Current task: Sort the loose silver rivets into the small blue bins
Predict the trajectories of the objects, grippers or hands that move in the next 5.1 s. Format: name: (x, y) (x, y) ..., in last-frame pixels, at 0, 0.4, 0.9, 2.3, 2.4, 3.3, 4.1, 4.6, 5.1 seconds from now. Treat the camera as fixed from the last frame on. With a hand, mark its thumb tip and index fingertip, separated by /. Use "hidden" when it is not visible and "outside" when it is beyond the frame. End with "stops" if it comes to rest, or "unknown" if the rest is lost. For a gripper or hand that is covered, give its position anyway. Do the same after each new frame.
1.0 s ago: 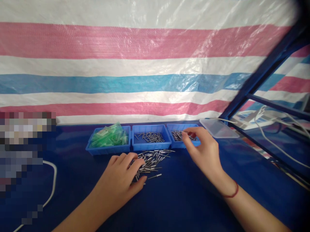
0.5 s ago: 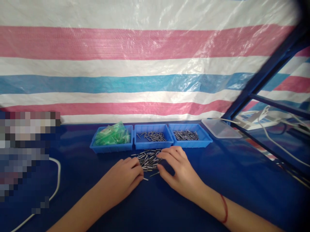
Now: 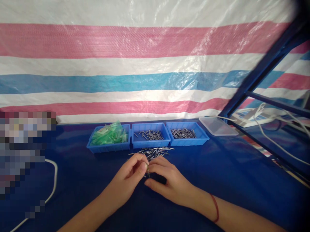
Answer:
silver rivet: (147, 169) (149, 164) (153, 167) (184, 131) hidden hidden hidden hidden hidden
silver rivet: hidden hidden hidden hidden hidden (153, 163) (151, 171) (152, 170) (166, 149)
left hand: (148, 163)/(149, 170) (144, 163)/(145, 167) (150, 170)/(154, 179) (145, 172)/(148, 168) (146, 175)/(148, 170) (150, 172)/(151, 165) (148, 172)/(150, 173) (149, 171)/(151, 171) (149, 173)/(153, 167)
right hand: (147, 184)/(144, 178) (156, 167)/(150, 168) (157, 168)/(154, 169) (186, 133)/(185, 131) (187, 133)/(187, 129) (158, 164)/(156, 168) (152, 176)/(151, 182) (153, 174)/(154, 177) (172, 151)/(169, 154)

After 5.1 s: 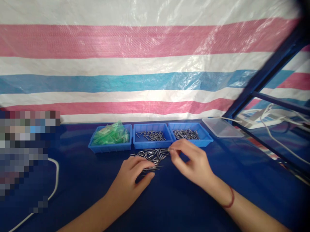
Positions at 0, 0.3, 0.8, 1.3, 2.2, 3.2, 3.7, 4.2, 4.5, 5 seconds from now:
silver rivet: (168, 150) (200, 130) hidden hidden hidden hidden hidden hidden hidden hidden
silver rivet: hidden hidden hidden (151, 170) (154, 173) (186, 129) hidden hidden hidden hidden
left hand: (151, 174)/(154, 168) (149, 179)/(149, 178) (146, 172)/(146, 175) (145, 170)/(148, 173) (154, 178)/(156, 182) (146, 173)/(149, 171) (144, 171)/(145, 172) (146, 173)/(147, 173) (148, 172)/(149, 168) (149, 168)/(150, 169)
right hand: (174, 153)/(171, 155) (201, 130)/(200, 128) (162, 167)/(159, 168) (155, 173)/(155, 178) (157, 171)/(161, 175) (188, 134)/(187, 135) (170, 153)/(167, 152) (156, 179)/(156, 181) (160, 168)/(157, 173) (156, 169)/(155, 173)

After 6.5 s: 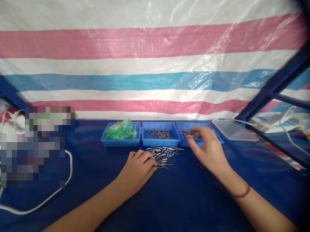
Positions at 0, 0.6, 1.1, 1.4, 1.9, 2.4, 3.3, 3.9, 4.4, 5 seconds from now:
left hand: (156, 167)/(157, 167) (157, 164)/(159, 163) (161, 166)/(162, 168) (160, 165)/(160, 166) (159, 166)/(158, 161) (146, 170)/(146, 166) (157, 163)/(156, 165) (160, 167)/(161, 168) (158, 165)/(160, 165) (148, 167)/(151, 165)
right hand: (189, 136)/(190, 131) (166, 165)/(164, 165) (167, 164)/(165, 166) (167, 164)/(164, 165) (168, 161)/(166, 165) (193, 134)/(193, 130) (164, 165)/(165, 165) (166, 163)/(164, 165) (166, 164)/(165, 169) (195, 133)/(195, 129)

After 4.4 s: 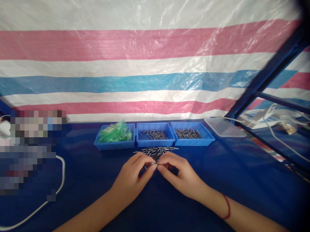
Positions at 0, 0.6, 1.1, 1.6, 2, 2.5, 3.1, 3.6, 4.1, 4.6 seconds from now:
left hand: (153, 168)/(154, 167) (143, 170)/(146, 168) (140, 164)/(139, 166) (147, 159)/(146, 160) (157, 170)/(155, 168) (157, 170)/(159, 171) (152, 166)/(152, 166) (133, 179)/(131, 170) (142, 171)/(146, 172) (150, 177)/(147, 175)
right hand: (160, 166)/(159, 171) (188, 133)/(187, 130) (169, 153)/(166, 154) (161, 165)/(158, 166) (159, 166)/(158, 170) (161, 165)/(161, 168) (160, 166)/(159, 170) (185, 133)/(187, 127) (162, 165)/(160, 166) (160, 167)/(158, 169)

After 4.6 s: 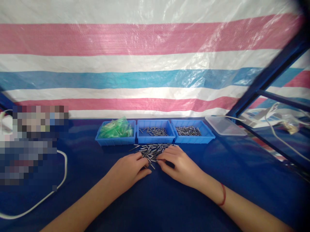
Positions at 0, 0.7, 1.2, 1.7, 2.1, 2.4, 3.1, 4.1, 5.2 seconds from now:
left hand: (149, 172)/(147, 170) (142, 154)/(146, 154) (155, 163)/(156, 163) (159, 167)/(159, 170) (154, 163)/(154, 165) (152, 161)/(153, 160) (145, 165)/(148, 167) (144, 165)/(147, 167) (156, 162)/(155, 163)
right hand: (160, 162)/(158, 164) (159, 162)/(156, 158) (161, 160)/(160, 161) (161, 161)/(161, 161) (162, 161)/(160, 160) (162, 161)/(158, 160) (174, 143)/(173, 139) (162, 159)/(160, 161) (157, 167)/(155, 172)

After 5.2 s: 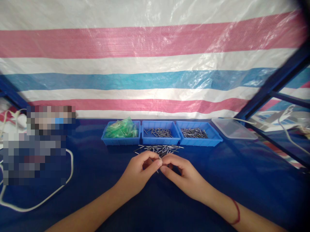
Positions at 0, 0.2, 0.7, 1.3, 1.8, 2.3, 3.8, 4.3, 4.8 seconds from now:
silver rivet: (161, 162) (161, 162) (162, 161) (169, 153) (186, 133) hidden hidden hidden hidden
left hand: (161, 162)/(160, 163) (160, 162)/(160, 163) (159, 161)/(161, 163) (159, 164)/(160, 161) (156, 170)/(160, 159) (157, 164)/(160, 163) (158, 158)/(159, 157) (158, 159)/(160, 159) (159, 161)/(161, 162)
right hand: (162, 167)/(160, 172) (162, 167)/(160, 172) (162, 167)/(163, 168) (173, 156)/(172, 156) (189, 136)/(187, 134) (164, 165)/(160, 162) (164, 161)/(161, 164) (164, 161)/(162, 163) (167, 161)/(166, 162)

